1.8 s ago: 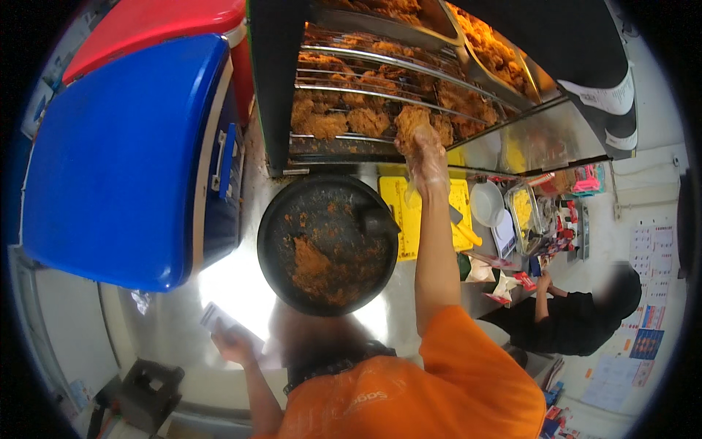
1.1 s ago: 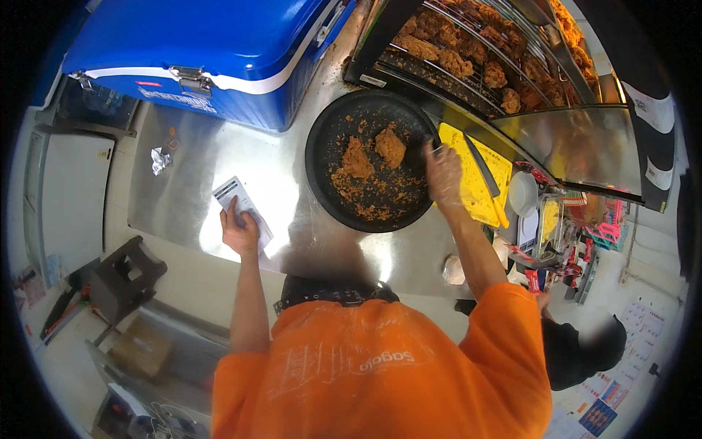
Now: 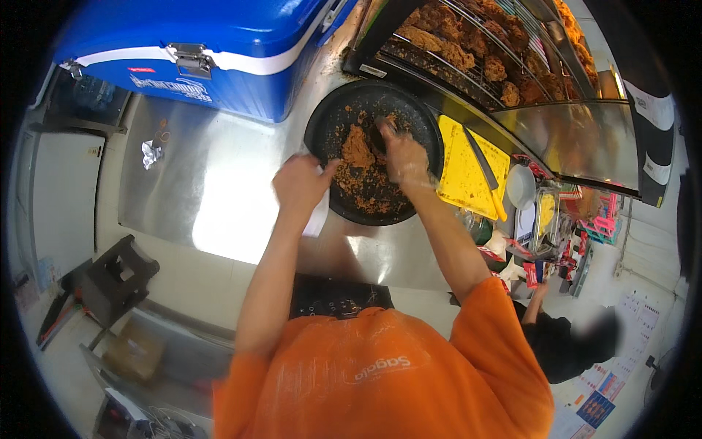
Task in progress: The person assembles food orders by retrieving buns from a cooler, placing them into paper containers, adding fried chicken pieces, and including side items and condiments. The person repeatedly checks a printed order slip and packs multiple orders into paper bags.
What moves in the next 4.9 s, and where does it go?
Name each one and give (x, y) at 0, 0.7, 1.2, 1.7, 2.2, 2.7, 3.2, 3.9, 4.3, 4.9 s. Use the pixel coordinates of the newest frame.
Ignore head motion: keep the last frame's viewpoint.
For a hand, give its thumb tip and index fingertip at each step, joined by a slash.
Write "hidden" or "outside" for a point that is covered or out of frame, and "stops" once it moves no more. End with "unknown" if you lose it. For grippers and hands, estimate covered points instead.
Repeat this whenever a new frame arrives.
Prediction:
printed order slip: (316, 214) (323, 125) (261, 259) (252, 312) (242, 280) (287, 199) (364, 209) (441, 259) (411, 276) (310, 232)
black stone pestle: (380, 136) (437, 173) (382, 148) (354, 155) (421, 119) (414, 156) stops
fried chicken piece: (356, 149) (356, 149) (356, 149) (356, 149) (356, 149) (348, 168) (504, 260) (488, 238) (498, 250) (498, 250)
fried chicken piece: (393, 127) (393, 127) (393, 127) (393, 127) (393, 127) (393, 127) (393, 127) (393, 127) (393, 127) (353, 169)
red paper meal box: (496, 249) (496, 249) (496, 249) (496, 249) (496, 249) (496, 249) (496, 249) (494, 235) (495, 241) (495, 241)
left hand: (337, 165)/(314, 171) (353, 149)/(337, 134) (252, 239)/(240, 226) (234, 302)/(227, 299) (226, 266)/(221, 256) (292, 205)/(288, 197) (384, 170)/(379, 150) (467, 223)/(466, 211) (421, 245)/(415, 233) (307, 229)/(303, 203)
right hand: (389, 152)/(386, 124) (429, 187)/(445, 160) (390, 172)/(394, 131) (370, 165)/(354, 133) (417, 132)/(426, 114) (331, 175)/(331, 161) (489, 255)/(496, 250) (483, 239)/(495, 230) (432, 217)/(434, 191) (356, 180)/(348, 148)

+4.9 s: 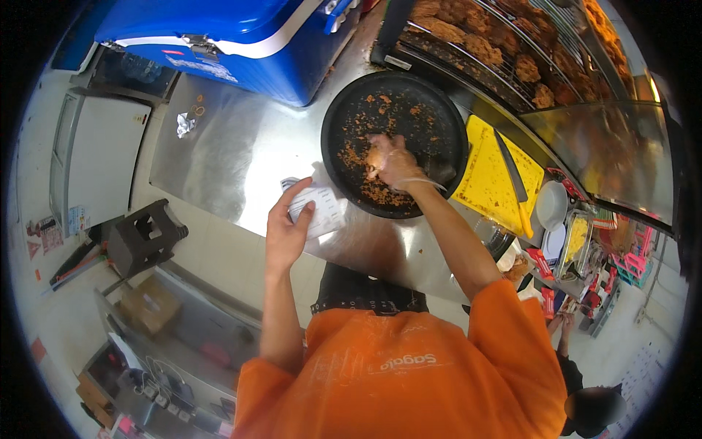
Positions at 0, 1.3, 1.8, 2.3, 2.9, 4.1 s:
printed order slip: (315, 209) (487, 306) (546, 326) (555, 329) (558, 322) (521, 286)
fried chicken piece: (376, 159) (528, 303) (547, 309) (558, 319) stops
red paper meal box: (534, 294) (524, 288) (530, 293) (544, 296) (558, 299) (544, 291)
left hand: (313, 205)/(313, 180) (499, 289)/(495, 282) (528, 334)/(552, 306) (533, 338)/(559, 313) (555, 318)/(554, 315) (513, 290)/(512, 283)
right hand: (380, 172)/(376, 139) (512, 294)/(523, 289) (524, 306)/(526, 301) (526, 307)/(531, 302) (587, 270)/(590, 272) (539, 297)/(544, 290)

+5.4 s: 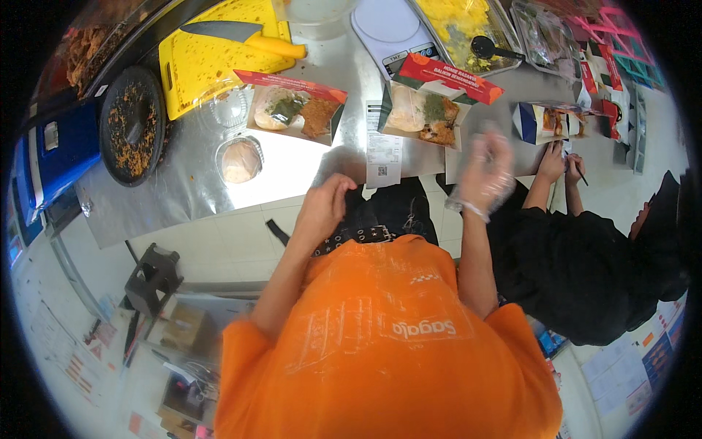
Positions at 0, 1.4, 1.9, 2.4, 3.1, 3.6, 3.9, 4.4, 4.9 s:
orange sauce packet: hidden hidden hidden (559, 42) (363, 116) (362, 179) (345, 213) (346, 235) (348, 238)
orange sauce packet: hidden hidden hidden (588, 53) (475, 92) (418, 186) (388, 212) (398, 234) (398, 231)
left hand: (362, 208)/(356, 180) (353, 160)/(347, 137) (341, 192)/(337, 179) (551, 46)/outside (407, 85)/(404, 103) (369, 181)/(362, 177) (349, 200)/(351, 201) (367, 247)/(362, 240) (370, 253)/(362, 247)
right hand: (475, 140)/(488, 132) (612, 45)/(604, 44) (591, 4)/(593, 8) (615, 60)/(614, 49) (506, 114)/(537, 18) (369, 183)/(379, 178) (370, 197)/(382, 193) (364, 225)/(377, 235) (374, 251)/(390, 245)

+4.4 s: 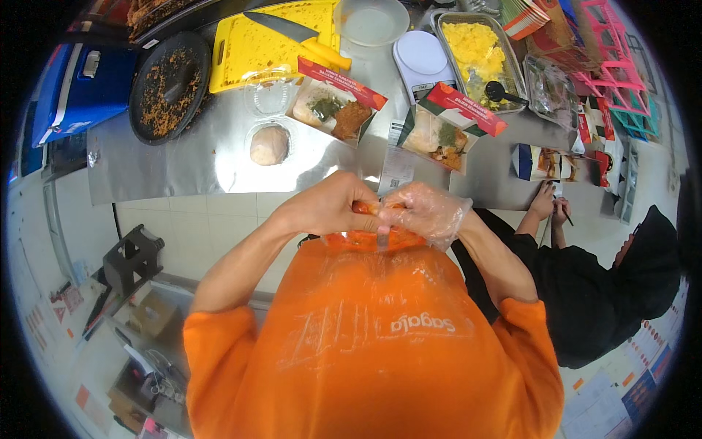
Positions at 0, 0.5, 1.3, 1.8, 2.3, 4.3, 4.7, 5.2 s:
printed order slip: (397, 165) (397, 165) (397, 165) (397, 165) (413, 174) hidden (536, 188) (536, 188)
red paper meal box: (335, 104) (335, 104) (335, 104) (335, 104) (341, 111) hidden (513, 147) (513, 147)
red paper meal box: (446, 130) (446, 130) (446, 130) (443, 132) (439, 138) hidden (549, 151) (549, 151)
orange sauce packet: (353, 233) (355, 234) (310, 102) (323, 107) (323, 107) hidden hidden hidden
orange sauce packet: (404, 234) (404, 231) (435, 124) (436, 133) (436, 133) hidden hidden hidden
clear clamshell container with rice: (269, 133) (269, 133) (269, 133) (273, 133) (272, 103) hidden (474, 143) (474, 143)
printed order slip: hidden hidden hidden hidden hidden hidden outside (84, 128)
left hand: (381, 232)/(376, 225) (384, 235)/(377, 231) (324, 109)/(325, 93) (259, 128)/(251, 112) (257, 101)/(258, 92) (326, 48)/(329, 42) unknown
right hand: (381, 211)/(389, 225) (386, 236)/(400, 236) (430, 144)/(437, 127) (458, 160)/(461, 159) (462, 164)/(461, 161) unknown

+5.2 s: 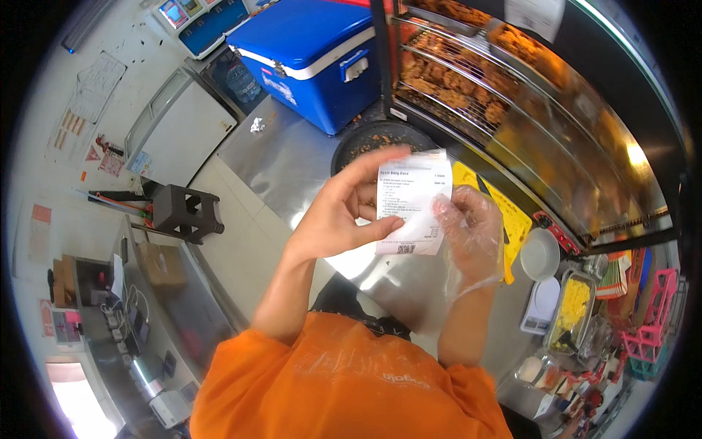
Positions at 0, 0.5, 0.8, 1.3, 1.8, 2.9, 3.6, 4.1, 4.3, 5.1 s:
printed order slip: (411, 204) (268, 86) (255, 58) hidden hidden (412, 288) hidden hidden hidden hidden
blue cooler with hinged lid: (302, 38) (318, 46) (314, 45) outside hidden (300, 59) stops
white wrapped rice ball: hidden hidden hidden hidden (314, 51) (464, 301) (441, 278) stops
flat blue printed carton: (655, 279) (655, 279) (655, 279) (655, 279) (655, 279) (655, 279) (647, 267) (661, 271) (656, 284) (656, 284)
left hand: (399, 228)/(404, 149) (257, 115)/(263, 68) (243, 83)/(247, 40) outside unknown
right hand: (434, 204)/(439, 211) (297, 65)/(293, 44) (291, 71)/(285, 57) (317, 40)/(309, 29) (313, 75)/(337, 61) (457, 289)/(461, 294) (636, 278)/(641, 278) (653, 277)/(650, 279) (635, 286)/(635, 283) (636, 284)/(640, 280)

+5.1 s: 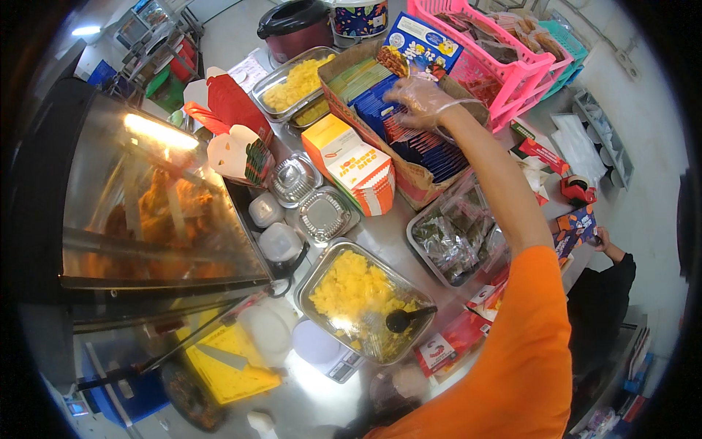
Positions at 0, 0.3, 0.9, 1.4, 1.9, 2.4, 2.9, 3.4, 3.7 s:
white wrapped rice ball: (260, 420) (260, 420) (260, 420) (260, 420) (260, 420) (260, 420) (260, 420) (282, 408) (323, 436)
pink and purple paper box: hidden hidden hidden (417, 137) (424, 138) (300, 368) outside (237, 419) (326, 429)
left hand: outside outside outside outside outside (327, 389)/(252, 340) outside outside (317, 428)/(319, 420)
right hand: (394, 114)/(393, 100) (400, 128)/(411, 117) (424, 117)/(424, 109) (401, 135)/(408, 127) (408, 126)/(414, 118) (353, 415)/(352, 385) outside (279, 414)/(280, 395) outside/(311, 421)

